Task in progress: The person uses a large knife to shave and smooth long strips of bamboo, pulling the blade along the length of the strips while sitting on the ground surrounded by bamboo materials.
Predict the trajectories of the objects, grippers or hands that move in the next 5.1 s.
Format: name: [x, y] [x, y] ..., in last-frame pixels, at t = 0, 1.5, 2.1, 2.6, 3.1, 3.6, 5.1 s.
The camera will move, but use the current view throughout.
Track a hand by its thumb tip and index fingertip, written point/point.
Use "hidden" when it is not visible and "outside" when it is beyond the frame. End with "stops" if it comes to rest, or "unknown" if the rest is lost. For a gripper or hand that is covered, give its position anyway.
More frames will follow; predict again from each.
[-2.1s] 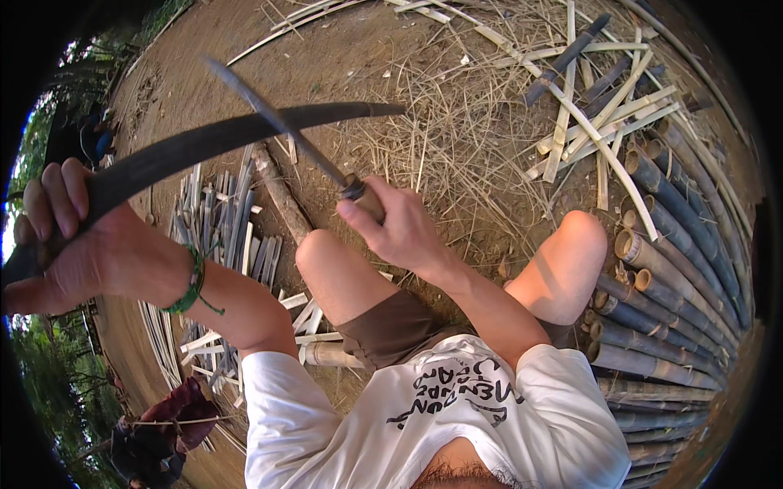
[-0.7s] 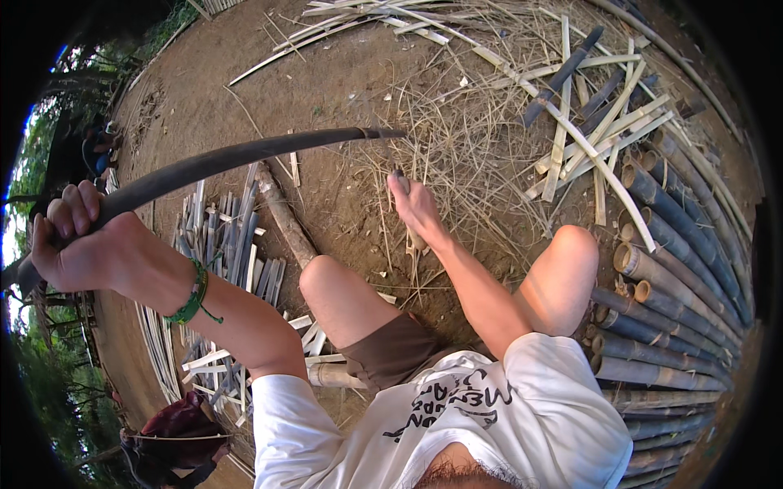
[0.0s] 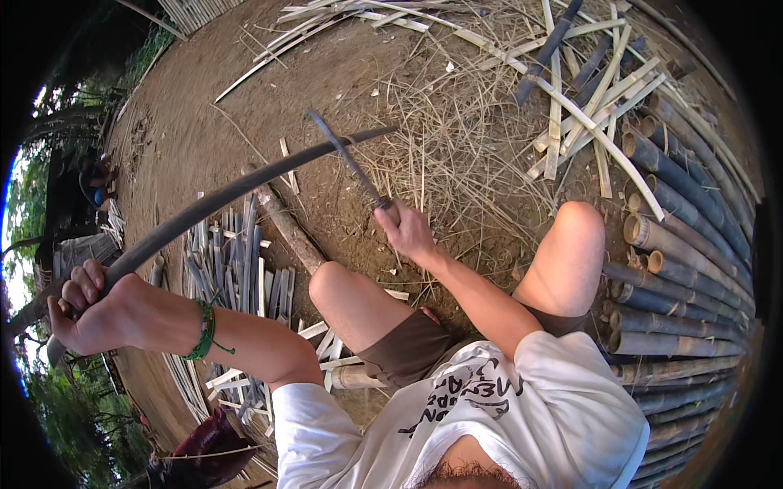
large knife with wooden handle: [360, 175] [383, 151] [411, 144] [353, 92] outside outside [364, 190]
dark bamboo strip: [177, 226] [202, 236] [191, 230] [138, 224] outside hidden [198, 163]
left hand: [52, 305]/[70, 314] [92, 366]/[95, 342] [75, 336]/[82, 325] [40, 287]/[51, 277] unknown
right hand: [380, 208]/[391, 222] [391, 182]/[407, 196] [416, 150]/[426, 151] [356, 145]/[368, 138] [322, 56]/[348, 46] outside [366, 218]/[378, 229]

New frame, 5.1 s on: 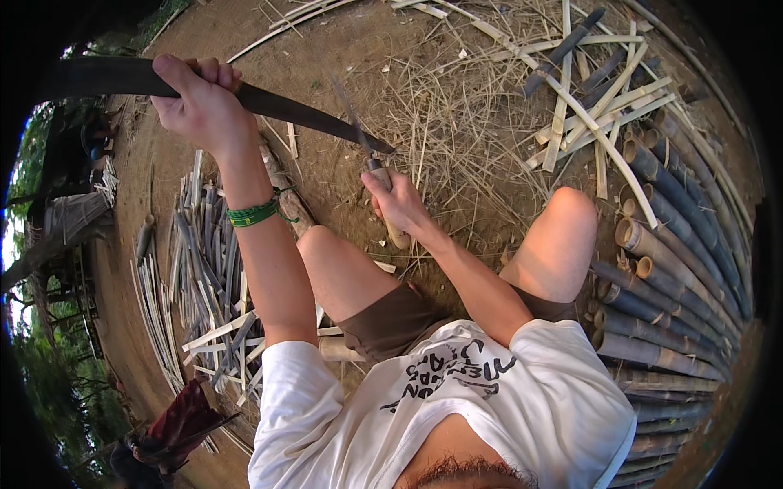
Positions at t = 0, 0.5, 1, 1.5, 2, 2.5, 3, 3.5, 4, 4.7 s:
large knife with wooden handle: [367, 149] [410, 179] [400, 147] [332, 142] [404, 171] [428, 177] [408, 170] [413, 165] [328, 160] [374, 161]
dark bamboo strip: [214, 88] [202, 89] [202, 71] [175, 85] [201, 104] [217, 112] [197, 141] [182, 168] [197, 160] [206, 160]
left hand: [160, 58]/[187, 69] [152, 63]/[180, 71] [142, 63]/[175, 30] [107, 109]/[162, 76] [104, 143]/[161, 111] [101, 182]/[157, 134] [97, 186]/[150, 152] [106, 209]/[145, 171] [93, 187]/[144, 150] [96, 194]/[152, 171]
right hand: [366, 176]/[376, 191] [408, 185]/[416, 201] [406, 171]/[407, 192] [339, 187]/[347, 202] [393, 177]/[399, 199] [403, 184]/[412, 203] [402, 178]/[411, 200] [414, 175]/[417, 194] [351, 199]/[367, 202] [393, 194]/[401, 207]

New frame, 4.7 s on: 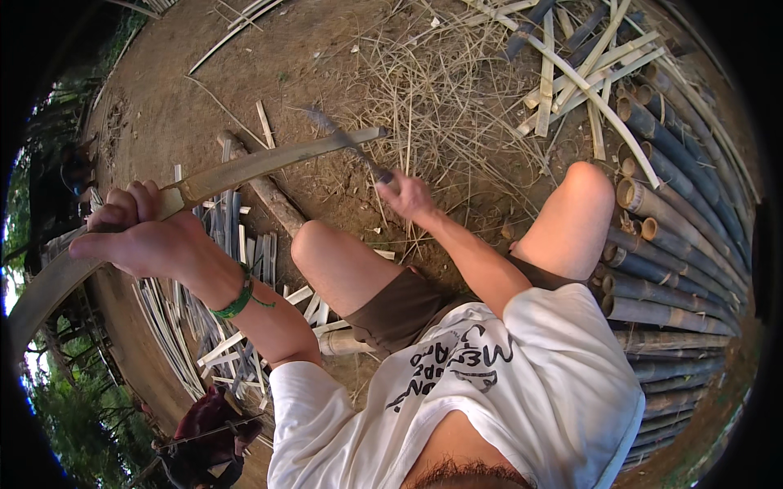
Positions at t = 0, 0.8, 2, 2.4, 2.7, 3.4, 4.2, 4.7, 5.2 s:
large knife with wooden handle: [357, 150] [308, 177] [377, 150] [351, 157] [376, 168] [374, 159] [416, 160] [404, 157] [365, 163]
dark bamboo strip: [174, 199] [175, 228] [184, 236] [172, 221] [164, 224] [176, 223] [194, 213] [177, 222] [176, 200]
left hand: [75, 267]/[123, 226] [92, 285]/[135, 258] [95, 306]/[146, 269] [88, 280]/[127, 250] [89, 275]/[124, 246] [89, 270]/[132, 243] [89, 282]/[144, 246] [102, 302]/[128, 241] [83, 213]/[102, 209]
right hand: [382, 182]/[392, 194] [343, 213]/[361, 208] [392, 169]/[405, 181] [375, 185]/[387, 190] [385, 184]/[397, 192] [378, 175]/[392, 184] [414, 171]/[424, 189] [403, 171]/[417, 184] [382, 187]/[394, 196]

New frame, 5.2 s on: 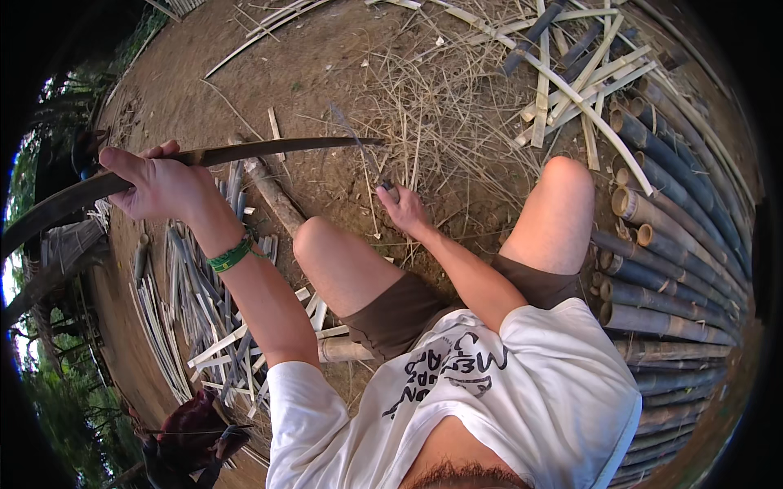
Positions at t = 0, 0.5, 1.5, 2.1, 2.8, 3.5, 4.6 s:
large knife with wooden handle: [371, 165] [403, 169] [429, 145] [443, 150] [443, 145] [425, 164] [453, 151]
dark bamboo strip: [196, 158] [195, 159] [217, 180] [301, 219] [311, 215] [319, 215] [325, 220]
left hand: [109, 145]/[123, 154] [110, 137]/[128, 151] [112, 246]/[127, 231] [219, 263]/[232, 254] [237, 249]/[248, 241] [244, 254]/[252, 246] [260, 254]/[265, 248]
right hand: [385, 188]/[396, 200] [404, 180]/[411, 195] [433, 160]/[434, 177] [451, 162]/[453, 178] [455, 160]/[456, 178] [445, 168]/[448, 186] [457, 166]/[459, 182]

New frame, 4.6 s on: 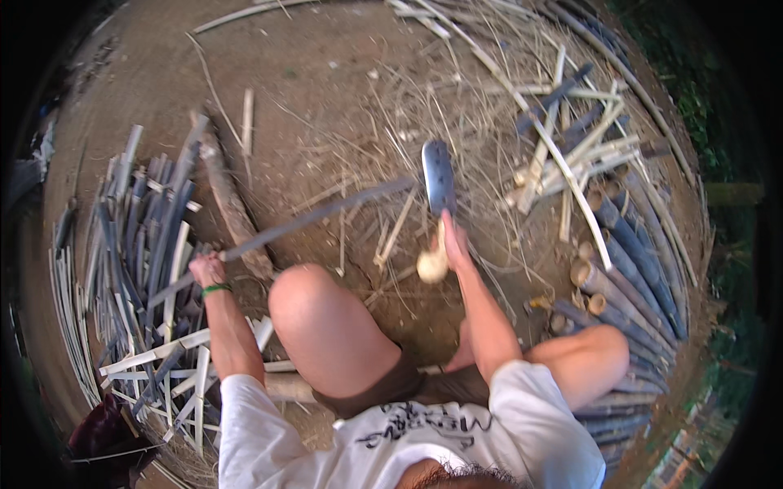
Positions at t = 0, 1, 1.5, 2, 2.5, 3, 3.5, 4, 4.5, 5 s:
large knife with wooden handle: [439, 196] [449, 205] [406, 206] [390, 189] [462, 71] [525, 58] [528, 165] [515, 144] [496, 137] [505, 142]
dark bamboo strip: [269, 235] [269, 227] [276, 230] [254, 233] [151, 277] [139, 244] hidden hidden hidden hidden
left hand: [189, 259]/[196, 254] [171, 251]/[191, 242] [181, 257]/[201, 248] [164, 271]/[181, 254] [103, 380]/[103, 353] [100, 294]/[116, 294] [422, 141]/[399, 132] [468, 265]/[457, 241] [455, 255]/[451, 252] [465, 195]/[456, 188]
right hand: [441, 213]/[435, 229] [455, 217]/[448, 233] [427, 220]/[424, 238] [405, 215]/[408, 227] [471, 112]/[475, 118] [537, 85]/[534, 82] [531, 163]/[530, 154] [519, 153]/[518, 159] [500, 142]/[493, 138] [502, 128]/[509, 142]

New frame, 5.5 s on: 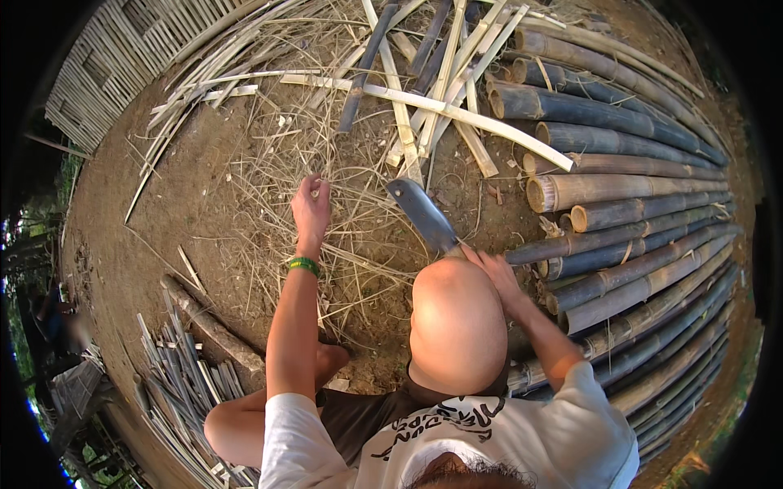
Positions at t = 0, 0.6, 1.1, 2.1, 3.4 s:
large knife with wooden handle: [431, 225] [451, 257] [451, 257] [451, 257] [478, 236]
dark bamboo strip with pale underside: [367, 64] [367, 64] [375, 52] [177, 148] [77, 301]
left hand: [326, 181]/[317, 175] [353, 136]/[329, 121] [354, 129]/[339, 116] [76, 289]/[85, 277] unknown
right hand: [464, 280]/[466, 244] [459, 314]/[474, 292] [462, 312]/[472, 293] [454, 311]/[472, 289] [482, 270]/[488, 272]

